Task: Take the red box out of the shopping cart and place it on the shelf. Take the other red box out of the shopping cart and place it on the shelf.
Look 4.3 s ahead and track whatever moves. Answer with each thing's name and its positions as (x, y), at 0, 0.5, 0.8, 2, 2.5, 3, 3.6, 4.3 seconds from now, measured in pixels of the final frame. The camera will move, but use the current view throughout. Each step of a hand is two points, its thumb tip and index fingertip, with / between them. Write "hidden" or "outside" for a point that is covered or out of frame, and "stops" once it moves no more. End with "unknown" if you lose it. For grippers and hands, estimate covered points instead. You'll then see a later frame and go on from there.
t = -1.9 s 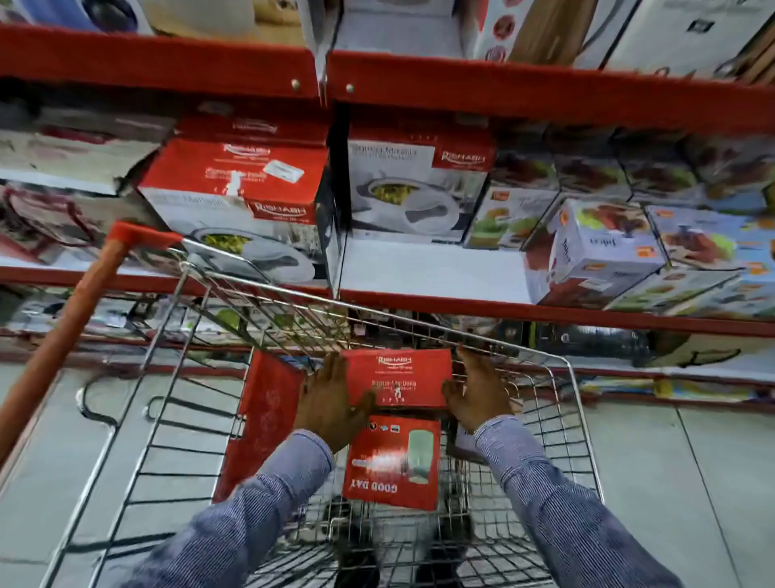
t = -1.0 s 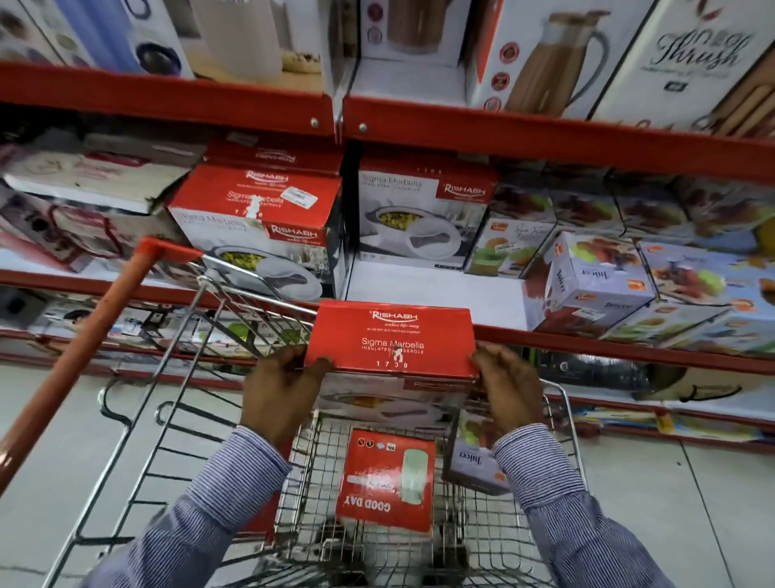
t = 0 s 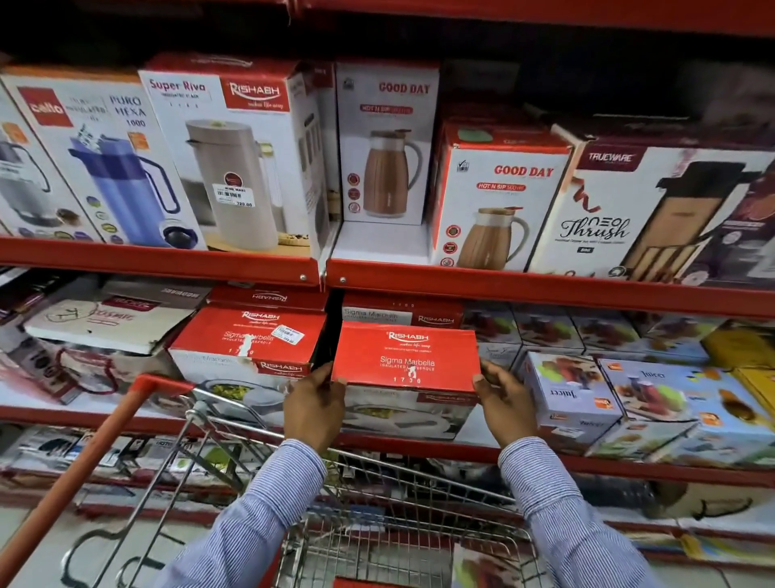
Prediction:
red-topped Good Day flask box: (367, 583) (367, 583) (367, 583) (370, 506) (361, 240) (368, 108) (376, 146) (379, 162)
left hand: (340, 380)/(335, 359) (364, 381)/(339, 361) (352, 511)/(330, 483) (324, 484)/(318, 432) (275, 212)/(254, 119) (289, 121)/(250, 10) (318, 91)/(302, 51) (369, 141)/(330, 65)
right hand: (473, 377)/(475, 361) (466, 377)/(476, 352) (463, 500)/(460, 494) (445, 443)/(446, 406) (470, 197)/(481, 136) (462, 102)/(485, 26) (434, 119)/(455, 62) (428, 144)/(450, 75)

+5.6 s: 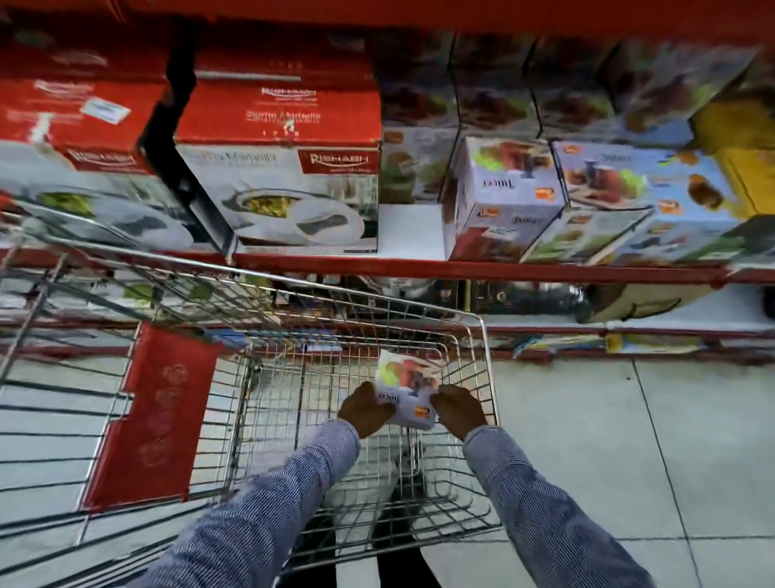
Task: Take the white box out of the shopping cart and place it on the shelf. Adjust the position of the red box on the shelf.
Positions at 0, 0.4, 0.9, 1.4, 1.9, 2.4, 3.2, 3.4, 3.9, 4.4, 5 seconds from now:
red Rishabh casserole box: (285, 167) (285, 167) (285, 167) (285, 167) (285, 167) (285, 167) (285, 167) (285, 167) (285, 167) (285, 167) (271, 159)
white juicer box: (407, 389) (408, 362) (446, 221) (442, 189) (435, 180) (439, 151) (437, 147) (434, 144) (434, 145) (376, 131) (376, 131)
left hand: (399, 410)/(386, 403) (388, 379)/(380, 354) (390, 229)/(383, 198) (378, 192)/(375, 159) (371, 201)/(369, 161) (381, 202)/(382, 153) (389, 196)/(397, 177) (393, 202)/(397, 176) (389, 203)/(391, 177) (313, 196)/(315, 181) (235, 213)/(182, 174)
right hand: (432, 399)/(429, 409) (446, 359)/(441, 350) (498, 215)/(503, 192) (492, 182)/(496, 157) (485, 187)/(488, 159) (481, 185)/(484, 157) (437, 190)/(457, 134) (442, 209)/(453, 130) (442, 212)/(446, 126) (407, 176)/(435, 103) (339, 200)/(366, 157)

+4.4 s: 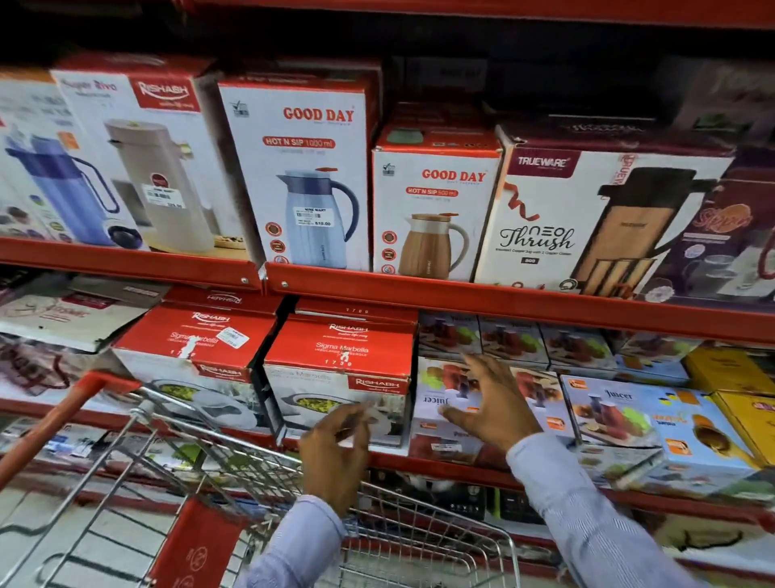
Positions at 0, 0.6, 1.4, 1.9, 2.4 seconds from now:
red Rishabh casserole box: (341, 373) (339, 379) (332, 387) stops
left hand: (365, 418)/(367, 406) (301, 420)/(268, 383) (266, 367)/(252, 337) (284, 270)/(256, 235) (281, 277)/(257, 237)
right hand: (438, 408)/(461, 351) (383, 421)/(407, 384) (396, 375)/(413, 341) (338, 279)/(363, 249) (333, 276)/(353, 252)

